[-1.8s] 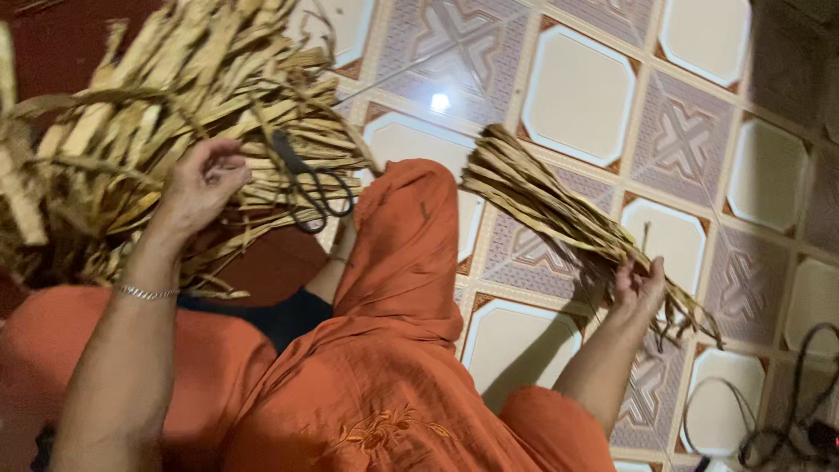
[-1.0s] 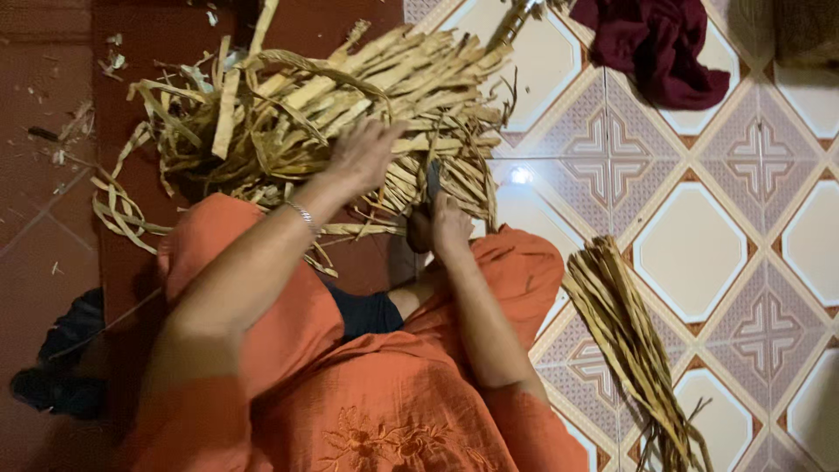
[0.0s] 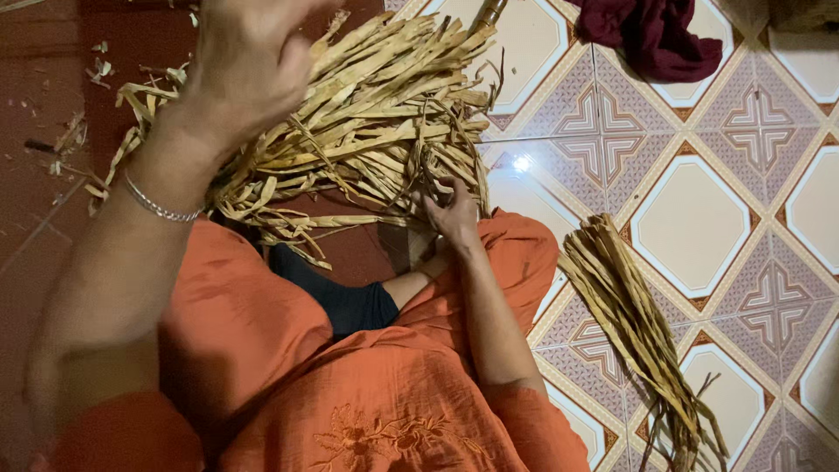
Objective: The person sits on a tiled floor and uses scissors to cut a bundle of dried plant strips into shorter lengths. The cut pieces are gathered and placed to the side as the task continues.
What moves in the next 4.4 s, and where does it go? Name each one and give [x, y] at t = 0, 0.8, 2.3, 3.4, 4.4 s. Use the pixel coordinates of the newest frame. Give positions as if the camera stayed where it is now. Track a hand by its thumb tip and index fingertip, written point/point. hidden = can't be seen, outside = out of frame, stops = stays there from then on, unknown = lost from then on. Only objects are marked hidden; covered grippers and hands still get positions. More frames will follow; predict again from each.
black metal scissors: [430, 187] [405, 223] [498, 177] [478, 190] [480, 175]
dried plant strip: [370, 102] [405, 141] [446, 137] [426, 125] [438, 144]
left hand: [277, 44]/[301, 47] [420, 149]/[414, 163] [444, 145]/[440, 154] [429, 139]/[429, 141] [425, 161]/[426, 144]
right hand: [416, 192]/[438, 178] [404, 249]/[402, 221] [518, 158]/[489, 152] [496, 172]/[466, 174] [480, 164]/[461, 165]

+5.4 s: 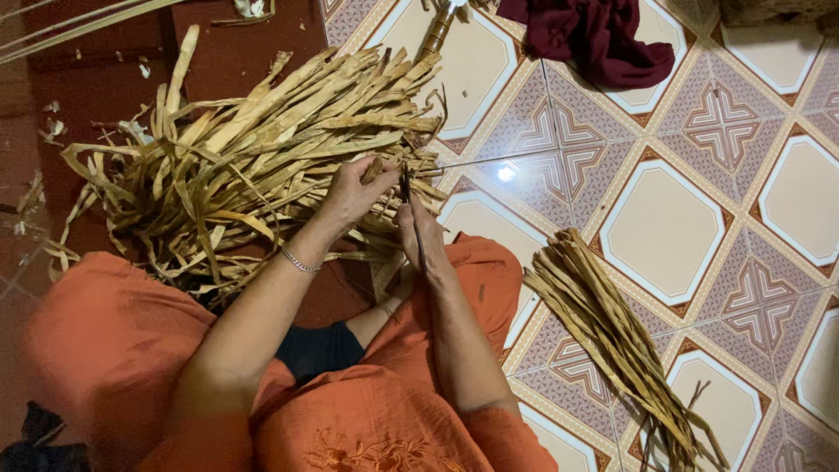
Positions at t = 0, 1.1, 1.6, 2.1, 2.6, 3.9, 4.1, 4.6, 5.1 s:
black metal scissors: [410, 210] [421, 201] [448, 196] [410, 190] [407, 201] [439, 202] [434, 200] [451, 190] [449, 190]
dried plant strip: [375, 169] [335, 88] [394, 164] [385, 156] [367, 162] [384, 128] [385, 127] [379, 177] [373, 187]
left hand: [395, 177]/[392, 176] [339, 105]/[339, 109] [397, 171]/[389, 173] [399, 157]/[387, 161] [391, 169]/[388, 168] [390, 139]/[390, 134] [395, 127]/[390, 129] [398, 185]/[380, 200] [390, 197]/[384, 199]
right hand: [404, 202]/[401, 195] [431, 187]/[409, 196] [430, 178]/[427, 185] [384, 209]/[392, 195] [402, 199]/[393, 200] [455, 179]/[423, 183] [446, 176]/[417, 182] [425, 181]/[441, 170] [428, 185]/[442, 168]

